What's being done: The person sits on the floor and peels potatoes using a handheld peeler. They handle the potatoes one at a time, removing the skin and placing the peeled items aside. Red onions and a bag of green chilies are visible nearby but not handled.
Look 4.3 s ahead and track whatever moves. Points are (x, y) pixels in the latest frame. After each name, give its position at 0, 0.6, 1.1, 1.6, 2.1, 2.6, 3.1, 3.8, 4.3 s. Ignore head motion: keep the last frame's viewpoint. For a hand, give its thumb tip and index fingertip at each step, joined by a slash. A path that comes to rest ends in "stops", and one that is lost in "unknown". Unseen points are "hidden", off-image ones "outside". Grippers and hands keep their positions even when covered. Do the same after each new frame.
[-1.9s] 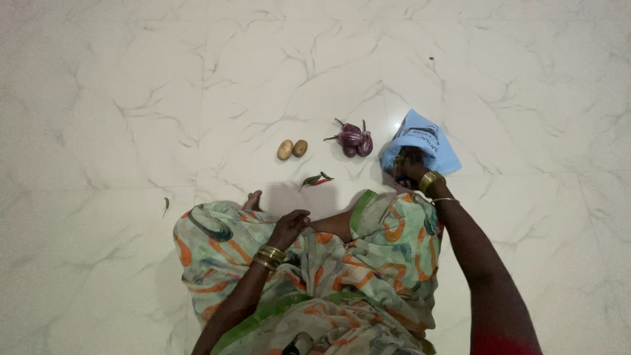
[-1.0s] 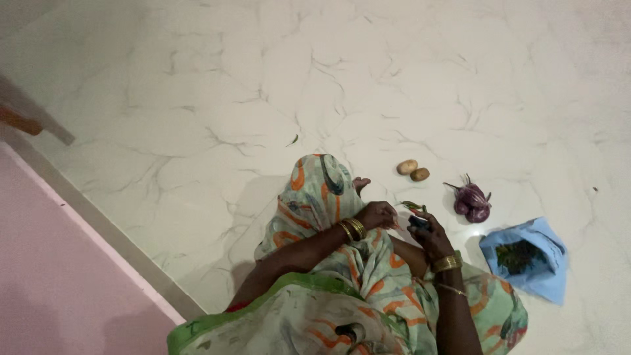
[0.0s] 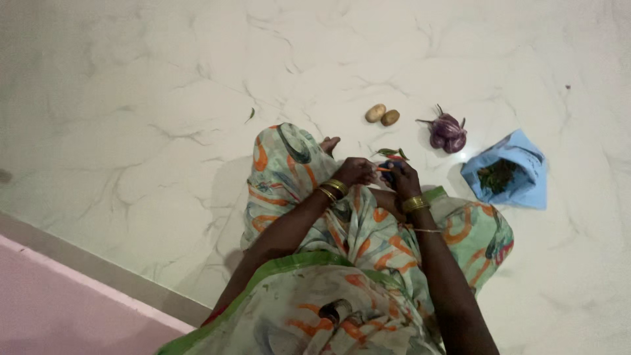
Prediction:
right hand: (391, 165)/(387, 164) (380, 174)/(377, 169) (386, 180)/(384, 176) (382, 173)/(377, 168) (389, 178)/(386, 174) (379, 174)/(374, 169) (399, 171)/(395, 170) (387, 179)/(387, 182) (386, 176)/(388, 176)

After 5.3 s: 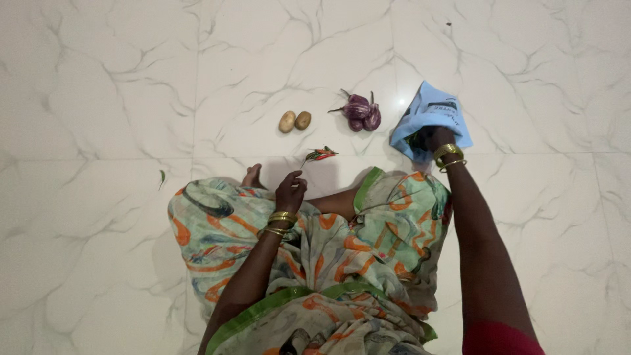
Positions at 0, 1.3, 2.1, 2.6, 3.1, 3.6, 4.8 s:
light blue bag: (431, 118) (425, 134) stops
small dark blue cloth: hidden hidden (325, 177) (312, 175) stops
green chili: hidden (393, 149) (305, 172) (302, 176) (302, 178) hidden hidden
left hand: (304, 182)/(300, 173) (306, 183)/(305, 175) (291, 172)/(294, 169) (294, 172)/(295, 172) (301, 176)/(297, 177) stops
right hand: (423, 136)/(421, 131) (386, 155)/(385, 154) (322, 168)/(315, 159) (317, 170)/(312, 161) (311, 172)/(306, 168) (306, 179)/(305, 175) (305, 180)/(303, 174)

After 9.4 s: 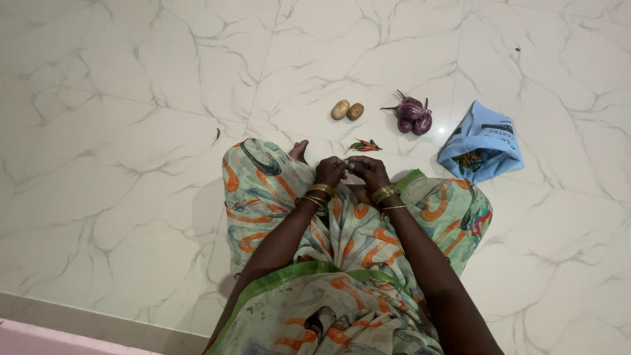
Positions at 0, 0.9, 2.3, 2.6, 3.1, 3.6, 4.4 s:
small dark blue cloth: (356, 166) (357, 167) (357, 166) (361, 167) (362, 163) (356, 168) (398, 153)
green chili: (346, 164) hidden hidden (349, 166) (352, 166) (347, 166) (360, 151)
left hand: (345, 163)/(344, 168) (345, 163)/(345, 168) (348, 162)/(346, 167) (348, 162)/(343, 168) (345, 159)/(346, 161) (346, 164)/(346, 166) (351, 148)/(354, 154)
right hand: (352, 166)/(350, 160) (352, 167)/(351, 162) (354, 167)/(352, 162) (357, 169)/(357, 165) (370, 151)/(359, 155) (354, 167)/(352, 162) (394, 151)/(397, 145)

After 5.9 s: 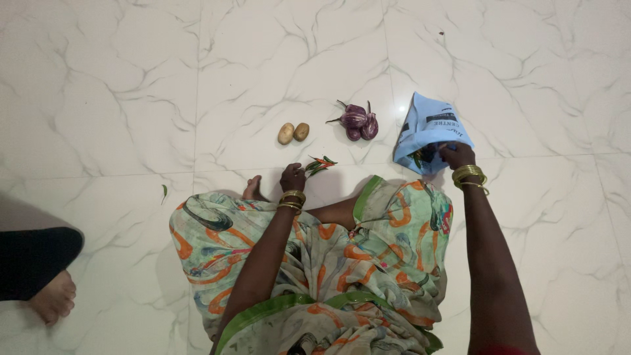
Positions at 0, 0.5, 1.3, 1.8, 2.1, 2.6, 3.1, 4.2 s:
light blue bag: (431, 133) (431, 131) (431, 133) (434, 144) (445, 137) (433, 124) stops
small dark blue cloth: hidden hidden hidden hidden hidden hidden (343, 177) (305, 187)
red chili: hidden hidden hidden hidden hidden (418, 145) (325, 179) (300, 185)
left hand: (303, 168)/(300, 164) (301, 166)/(301, 163) (302, 167)/(301, 163) (302, 167)/(301, 162) (302, 167)/(301, 162) (303, 167)/(303, 162) (323, 181)/(327, 170) (297, 179)/(298, 180)
right hand: (439, 148)/(439, 148) (420, 138)/(428, 131) (421, 140)/(431, 129) (422, 158)/(429, 148) (446, 117)/(455, 109) (417, 146)/(422, 150) (332, 181)/(329, 181) (306, 187)/(302, 182)

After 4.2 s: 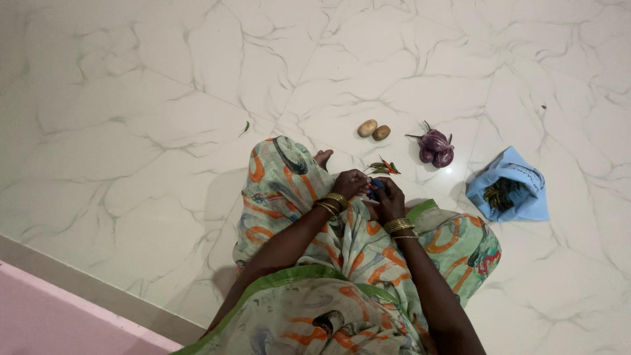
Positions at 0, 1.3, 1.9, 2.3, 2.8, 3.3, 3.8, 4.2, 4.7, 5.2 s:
small dark blue cloth: (376, 187) (384, 189) (389, 186) (377, 187) (380, 191) (393, 185) (389, 185) (380, 190) (382, 192) (390, 188)
right hand: (377, 187)/(375, 182) (385, 190)/(383, 185) (388, 184)/(388, 175) (377, 191)/(375, 184) (376, 190)/(375, 186) (398, 180)/(395, 177) (393, 179)/(391, 175) (377, 191)/(375, 185) (374, 189)/(374, 186) (391, 181)/(389, 180)

